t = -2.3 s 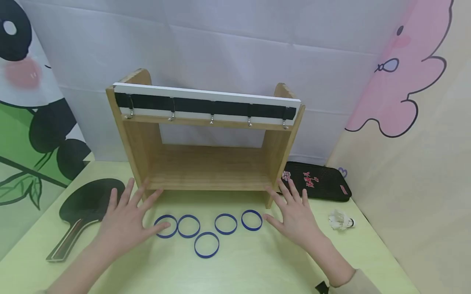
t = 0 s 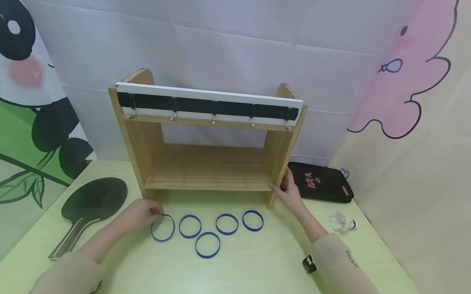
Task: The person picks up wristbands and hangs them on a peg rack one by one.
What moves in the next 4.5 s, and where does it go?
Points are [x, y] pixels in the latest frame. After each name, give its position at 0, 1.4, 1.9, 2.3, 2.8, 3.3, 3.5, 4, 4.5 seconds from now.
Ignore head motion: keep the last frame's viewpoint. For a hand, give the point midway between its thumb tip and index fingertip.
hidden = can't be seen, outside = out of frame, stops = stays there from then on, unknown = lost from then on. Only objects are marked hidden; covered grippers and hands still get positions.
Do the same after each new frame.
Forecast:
blue silicone wristband: [163, 228] [155, 181] [139, 142] [133, 124] [134, 129] stops
left hand: [157, 216] [148, 171] [124, 129] [115, 111] [118, 116] [130, 129] [147, 145] [179, 187] [184, 218]

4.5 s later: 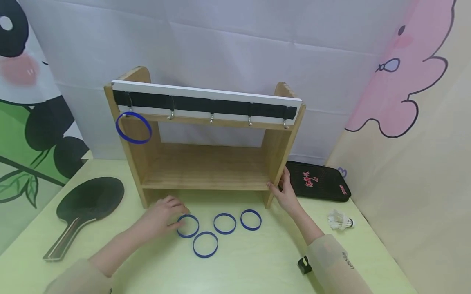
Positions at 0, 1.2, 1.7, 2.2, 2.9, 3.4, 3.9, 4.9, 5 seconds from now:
blue silicone wristband: [188, 226] [188, 227] [189, 223] [184, 223] [178, 204] [171, 179] [165, 144] [170, 130] [170, 131]
left hand: [181, 218] [178, 237] [181, 225] [181, 221] [175, 198] [163, 169] [152, 133] [158, 118] [158, 118]

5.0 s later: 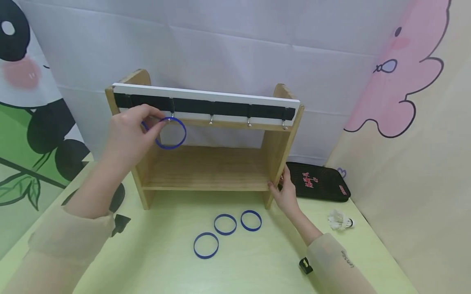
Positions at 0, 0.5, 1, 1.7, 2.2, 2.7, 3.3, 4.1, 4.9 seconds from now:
blue silicone wristband: [206, 245] [206, 245] [206, 245] [206, 245] [206, 245] [206, 245] [208, 244] [209, 231] [213, 185]
left hand: [159, 119] [170, 140] [198, 188] [202, 225] [201, 233] [202, 233] [205, 232] [205, 221] [196, 176]

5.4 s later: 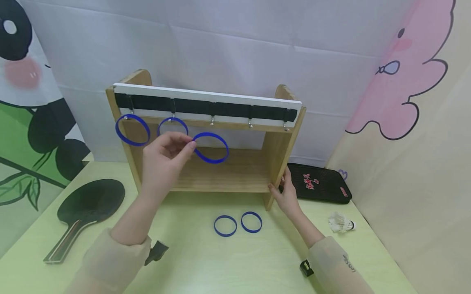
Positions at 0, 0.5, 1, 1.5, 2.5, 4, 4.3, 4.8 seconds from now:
blue silicone wristband: [210, 148] [207, 133] [212, 136] stops
left hand: [188, 144] [186, 133] [189, 142] [198, 167] [208, 220] [208, 230] [210, 228] [212, 221]

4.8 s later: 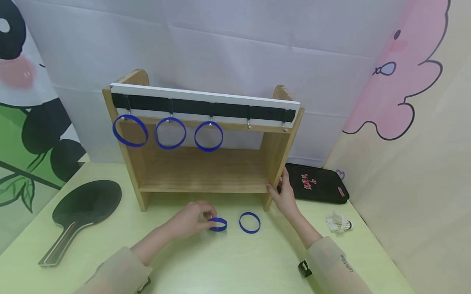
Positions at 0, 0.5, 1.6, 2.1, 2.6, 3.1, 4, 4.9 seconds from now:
blue silicone wristband: [216, 224] [218, 220] [230, 179] [241, 144] [240, 132] [242, 138] [246, 138] [246, 138]
left hand: [210, 222] [210, 217] [214, 176] [220, 150] [223, 141] [226, 148] [229, 178] [234, 220]

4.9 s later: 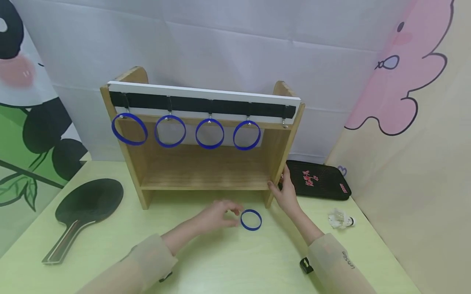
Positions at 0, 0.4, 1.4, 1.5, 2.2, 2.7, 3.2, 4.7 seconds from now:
blue silicone wristband: [251, 220] [251, 220] [251, 221] [250, 221] [246, 223] [244, 218] [242, 210] [278, 130]
left hand: [235, 217] [237, 223] [236, 224] [235, 224] [236, 224] [239, 217] [236, 207] [262, 135]

